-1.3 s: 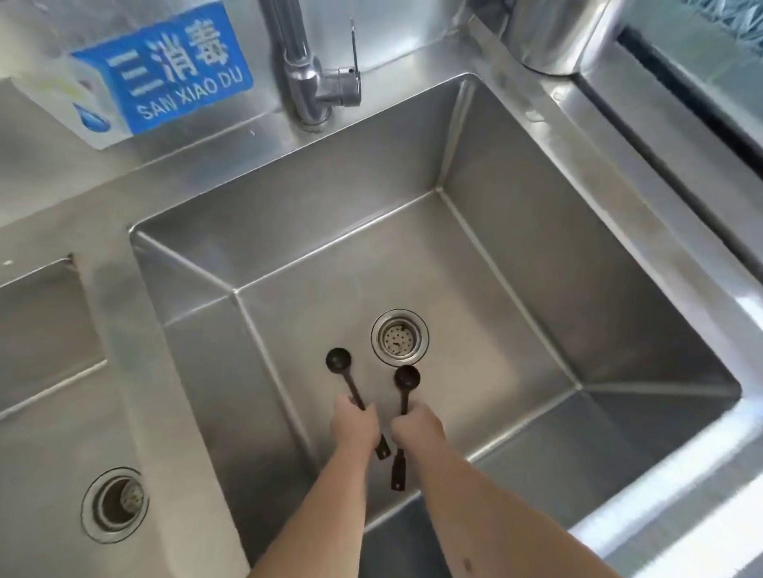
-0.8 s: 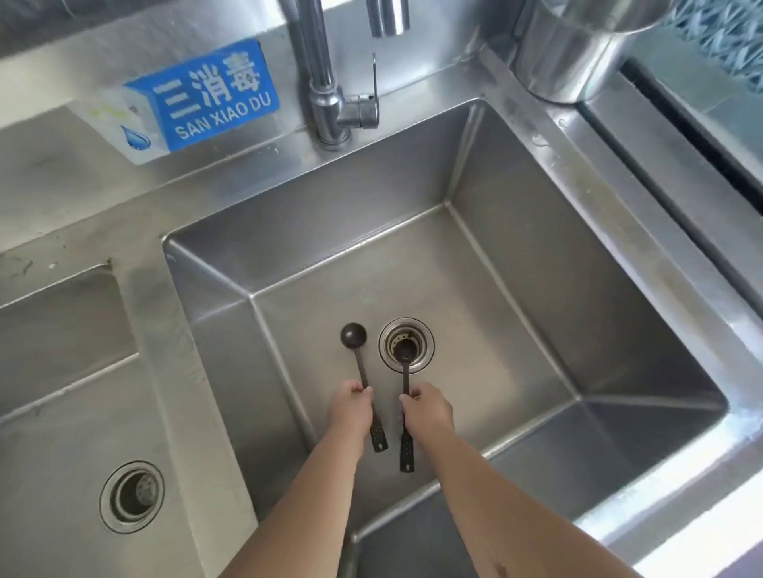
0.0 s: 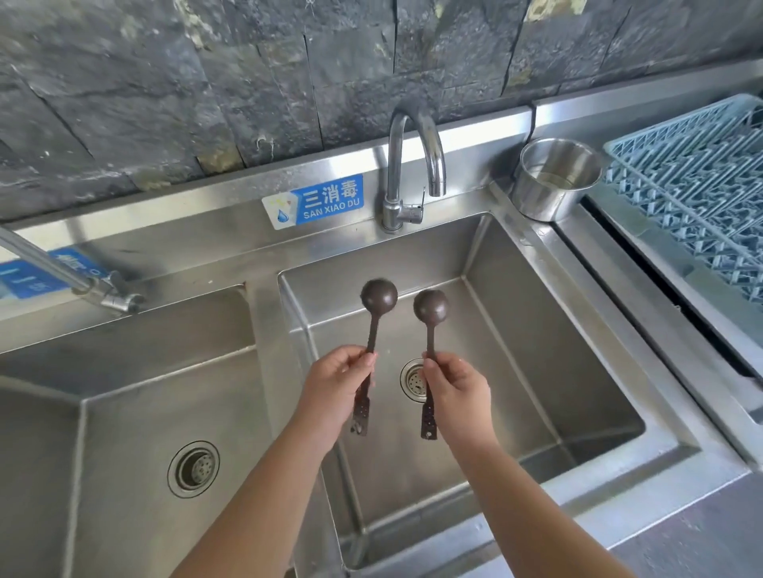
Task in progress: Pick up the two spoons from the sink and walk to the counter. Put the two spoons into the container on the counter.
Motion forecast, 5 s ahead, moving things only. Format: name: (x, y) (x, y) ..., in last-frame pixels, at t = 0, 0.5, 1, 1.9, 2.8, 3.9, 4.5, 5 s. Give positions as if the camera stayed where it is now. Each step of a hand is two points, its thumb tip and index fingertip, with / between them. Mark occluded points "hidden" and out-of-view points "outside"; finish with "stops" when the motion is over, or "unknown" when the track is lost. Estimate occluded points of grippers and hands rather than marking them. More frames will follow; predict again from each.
dark brown long-handled spoon: (370, 358) (358, 419) (313, 573) hidden hidden hidden hidden hidden
dark brown long-handled spoon: (430, 365) (414, 420) outside hidden hidden hidden hidden hidden
left hand: (373, 358)/(376, 365) (365, 405)/(362, 409) (327, 554)/(313, 565) unknown
right hand: (427, 369)/(416, 369) (413, 408)/(408, 417) (382, 562)/(378, 567) unknown

